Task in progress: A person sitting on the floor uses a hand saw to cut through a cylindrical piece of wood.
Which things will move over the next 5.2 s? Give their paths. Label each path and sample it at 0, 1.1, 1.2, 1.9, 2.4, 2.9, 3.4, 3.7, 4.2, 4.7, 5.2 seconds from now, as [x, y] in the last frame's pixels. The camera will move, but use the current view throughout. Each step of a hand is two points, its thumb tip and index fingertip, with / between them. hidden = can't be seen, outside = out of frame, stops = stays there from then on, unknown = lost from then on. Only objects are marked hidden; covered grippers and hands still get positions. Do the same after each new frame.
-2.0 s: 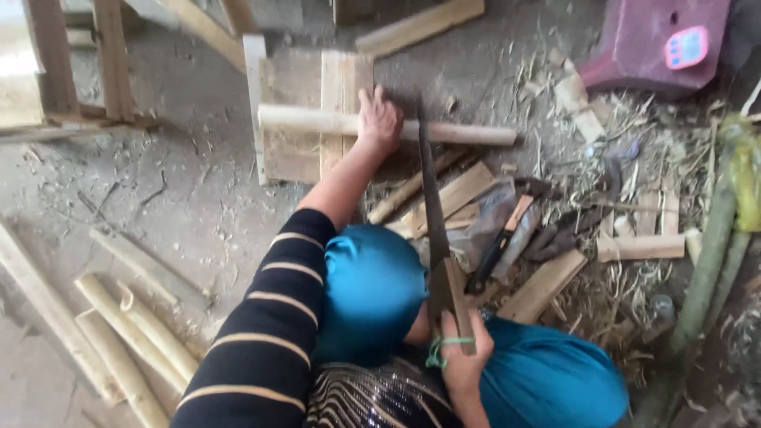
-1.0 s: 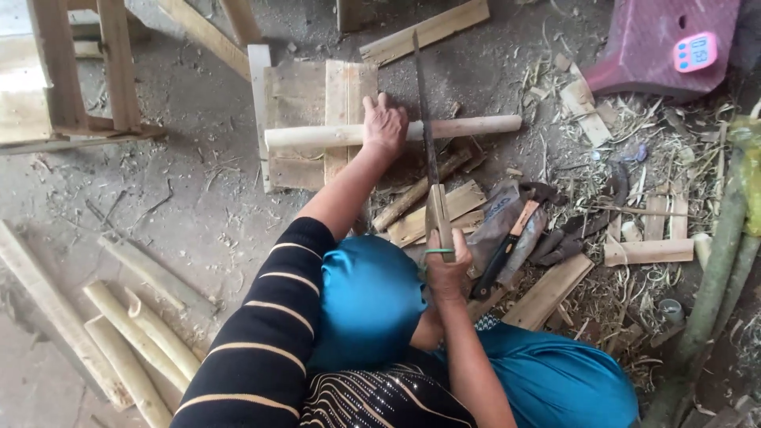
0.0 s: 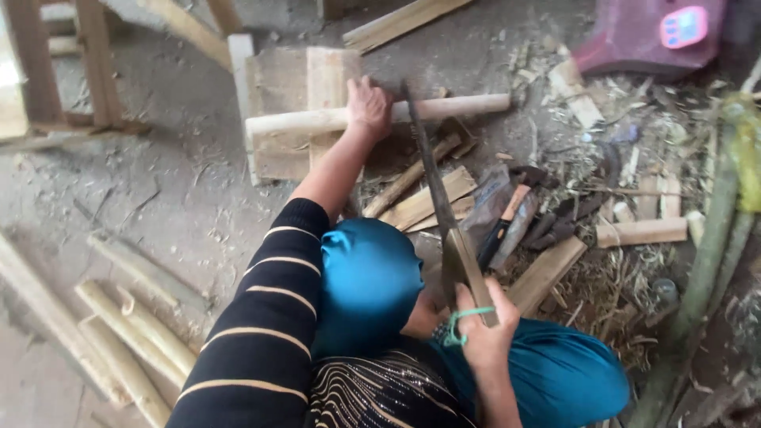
hand saw with wooden handle: [444, 214] [431, 234] [436, 230] [420, 155] [424, 157] [428, 212] [421, 165] [421, 160] [424, 155] [425, 163] [427, 182]
left hand: [382, 112]/[375, 108] [380, 109]/[377, 108] [380, 108]/[377, 107] [382, 105]/[379, 106] [385, 109]/[383, 108] [388, 121]/[383, 119] [382, 118]/[379, 119] [383, 118]/[381, 118] [394, 131]/[388, 116] [382, 121]/[381, 111] [381, 114]/[381, 110]
right hand: [461, 291]/[463, 292] [438, 313]/[441, 319] [443, 305]/[448, 311] [413, 219]/[433, 211] [425, 216]/[451, 210] [440, 289]/[445, 281] [427, 226]/[427, 226] [417, 222]/[441, 215] [415, 212]/[440, 213] [421, 229]/[439, 227] [432, 253]/[432, 254]

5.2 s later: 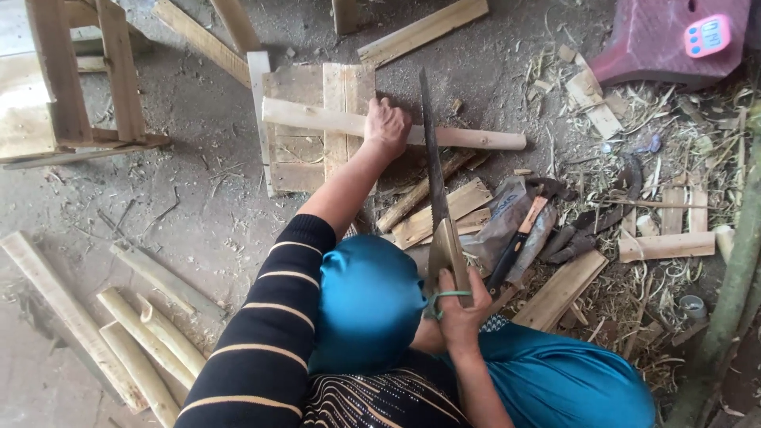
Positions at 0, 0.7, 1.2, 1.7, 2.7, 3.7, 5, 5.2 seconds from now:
hand saw with wooden handle: [439, 202] [443, 205] [449, 238] [450, 237] [435, 166] [448, 234] [439, 178] [446, 177]
right hand: [442, 276]/[443, 276] [453, 281]/[453, 274] [459, 324]/[461, 318] [462, 330]/[466, 315] [425, 228]/[445, 225] [459, 315]/[461, 315] [432, 240]/[452, 233] [468, 237]/[457, 242]

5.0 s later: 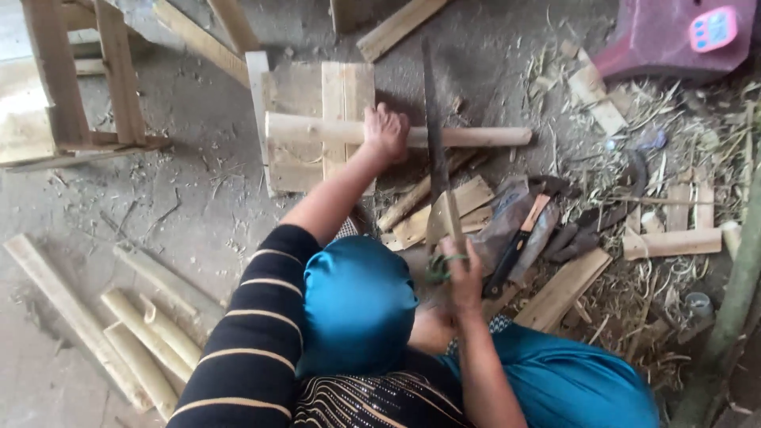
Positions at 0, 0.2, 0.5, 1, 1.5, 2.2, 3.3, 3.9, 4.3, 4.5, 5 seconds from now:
hand saw with wooden handle: [440, 176] [446, 175] [460, 189] [442, 205] [432, 160] [439, 170] [443, 211] [438, 212] [437, 212] [438, 214] [434, 177]
left hand: [397, 140]/[395, 130] [396, 141]/[398, 129] [392, 138]/[395, 132] [389, 135]/[391, 133] [393, 139]/[395, 137] [398, 137]/[398, 137] [394, 135]/[386, 129] [391, 136]/[386, 129] [391, 134]/[384, 122] [392, 131]/[379, 123] [390, 130]/[386, 125]
right hand: [433, 237]/[455, 231] [469, 234]/[459, 240] [467, 258]/[473, 262] [444, 276]/[452, 282] [421, 216]/[436, 215] [433, 226]/[452, 227] [463, 291]/[455, 286] [451, 291]/[450, 284] [451, 292]/[446, 291] [455, 295]/[448, 291] [443, 239]/[453, 237]

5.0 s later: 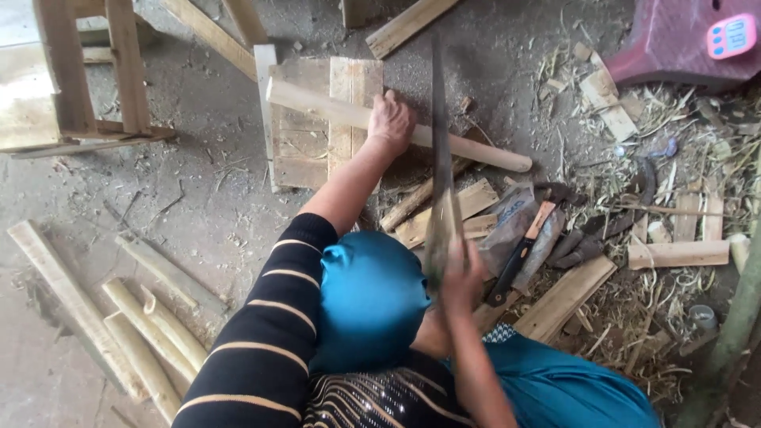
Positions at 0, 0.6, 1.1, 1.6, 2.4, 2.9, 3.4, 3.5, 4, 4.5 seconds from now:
hand saw with wooden handle: [442, 172] [442, 192] [440, 178] [445, 156] [450, 221] [448, 218] [458, 210] [456, 213] [461, 224] [467, 223]
pale cylindrical wooden pole: [400, 127] [401, 128] [398, 125] [399, 121] [405, 123] [403, 125] [407, 121] [405, 122] [406, 130] [409, 142]
left hand: [400, 123]/[396, 118] [402, 125]/[398, 119] [400, 117]/[394, 114] [402, 114]/[397, 112] [409, 119]/[398, 115] [411, 122]/[396, 118] [403, 110]/[402, 105] [406, 110]/[407, 98] [407, 137]/[405, 119] [395, 141]/[396, 129]
right hand: [450, 236]/[459, 235] [456, 270]/[449, 271] [450, 244]/[445, 252] [458, 240]/[460, 225] [467, 301]/[458, 306] [461, 300]/[449, 303] [475, 286]/[459, 292] [468, 291]/[458, 295] [473, 304]/[467, 305] [477, 306]/[471, 304]

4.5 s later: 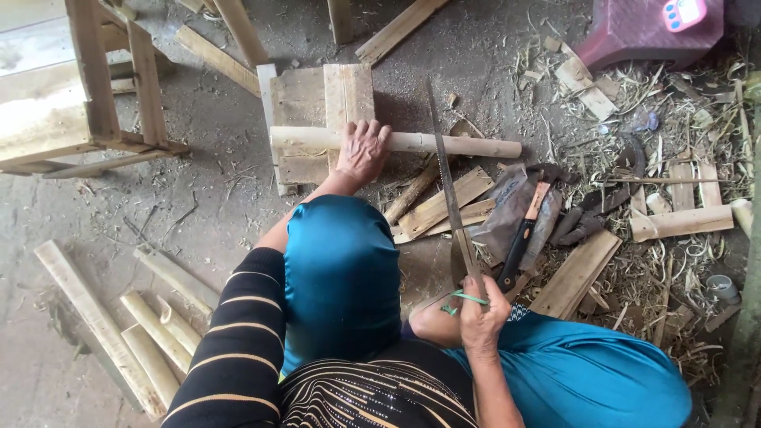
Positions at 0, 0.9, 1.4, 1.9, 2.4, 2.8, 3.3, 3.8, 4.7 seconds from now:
hand saw with wooden handle: [452, 204] [443, 208] [448, 212] [440, 197] [439, 203] [433, 176] [422, 157] [430, 158] [416, 173]
left hand: [383, 142]/[383, 131] [387, 148]/[369, 109] [386, 148]/[373, 128] [387, 142]/[371, 120] [397, 133]/[392, 127] [396, 131]/[398, 125] [395, 124]/[394, 123] [391, 141]/[391, 112] [329, 158]/[330, 153]
right hand: [469, 283]/[464, 283] [461, 277]/[455, 284] [473, 277]/[463, 287] [457, 258]/[450, 266] [455, 279]/[460, 251] [453, 226]/[451, 211] [429, 210]/[434, 190] [442, 215]/[441, 196] [431, 222]/[433, 202]

